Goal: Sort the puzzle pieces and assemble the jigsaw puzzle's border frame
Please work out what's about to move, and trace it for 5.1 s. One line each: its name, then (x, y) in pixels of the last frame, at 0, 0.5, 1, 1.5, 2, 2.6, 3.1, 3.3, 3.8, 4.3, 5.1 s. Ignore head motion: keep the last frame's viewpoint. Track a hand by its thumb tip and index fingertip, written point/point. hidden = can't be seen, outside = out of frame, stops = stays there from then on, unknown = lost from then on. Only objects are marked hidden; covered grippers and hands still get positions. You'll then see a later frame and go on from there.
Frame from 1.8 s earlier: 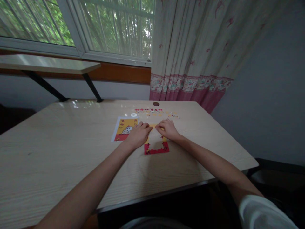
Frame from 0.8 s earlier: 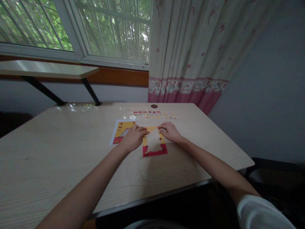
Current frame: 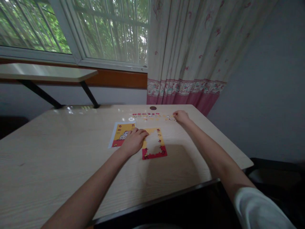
small yellow puzzle piece: (173, 116) (171, 117) (158, 135) (157, 135) (160, 129) (156, 130) stops
left hand: (142, 138)/(148, 136) (142, 138)/(148, 136) (156, 135)/(157, 137) (155, 134)/(155, 136) (146, 134)/(148, 134) (149, 136)/(152, 133) (149, 137)/(152, 134) (149, 137)/(152, 134) (150, 137)/(152, 134) (153, 136)/(155, 132) (152, 137)/(151, 132)
right hand: (174, 116)/(173, 115) (173, 117)/(173, 116) (159, 136)/(157, 131) (158, 136)/(157, 132) (161, 131)/(161, 127) (157, 132)/(157, 130) (156, 132)/(155, 131) (156, 131)/(156, 131) (156, 131)/(156, 132) (159, 131)/(158, 131) (159, 131)/(158, 130)

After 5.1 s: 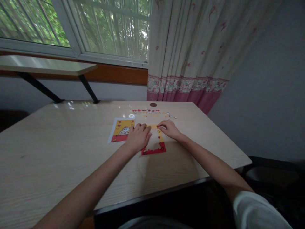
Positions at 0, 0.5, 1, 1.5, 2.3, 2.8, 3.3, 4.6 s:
small yellow puzzle piece: hidden hidden hidden hidden (159, 119) (160, 122) (152, 127) (151, 130)
left hand: (151, 133)/(151, 128) (144, 137)/(145, 133) (144, 136)/(146, 132) (144, 137)/(146, 132) (144, 137)/(146, 132) (146, 132)/(146, 132) (151, 129)/(151, 130) (144, 133)/(148, 132)
right hand: (159, 128)/(158, 127) (159, 128)/(157, 127) (158, 130)/(156, 128) (158, 130)/(156, 129) (159, 119)/(159, 119) (162, 124)/(159, 122) (154, 129)/(152, 125) (154, 130)/(155, 128)

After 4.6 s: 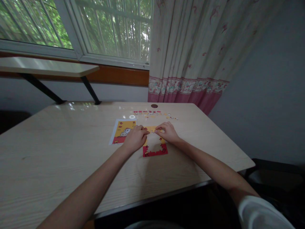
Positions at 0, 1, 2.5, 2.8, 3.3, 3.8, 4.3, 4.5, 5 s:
small yellow puzzle piece: (167, 117) (167, 117) (167, 117) (167, 117) (164, 118) (161, 119) (168, 124) (168, 125) (159, 129)
left hand: (145, 134)/(149, 133) (147, 135)/(152, 133) (145, 135)/(150, 134) (145, 135)/(150, 134) (145, 136)/(150, 133) (145, 136)/(152, 133) (147, 136)/(151, 135) (149, 133)/(152, 134) (155, 130)/(156, 131)
right hand: (155, 132)/(156, 130) (155, 132)/(154, 132) (154, 134)/(152, 134) (154, 134)/(152, 134) (156, 124)/(154, 124) (162, 121)/(161, 121) (169, 125)/(168, 125) (169, 126)/(169, 125) (162, 129)/(162, 128)

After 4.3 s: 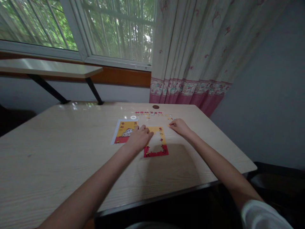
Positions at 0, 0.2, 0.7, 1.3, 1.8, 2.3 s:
small yellow puzzle piece: (170, 125) (169, 126) (160, 130) (158, 129) (157, 128) (158, 132)
left hand: (149, 136)/(152, 135) (150, 134)/(153, 135) (156, 131)/(157, 132) (155, 129)/(155, 131) (150, 129)/(153, 128) (151, 135)/(156, 133)
right hand: (170, 126)/(169, 126) (170, 127)/(170, 126) (163, 130)/(163, 129) (162, 130)/(161, 128) (162, 130)/(162, 130) (161, 132)/(160, 132)

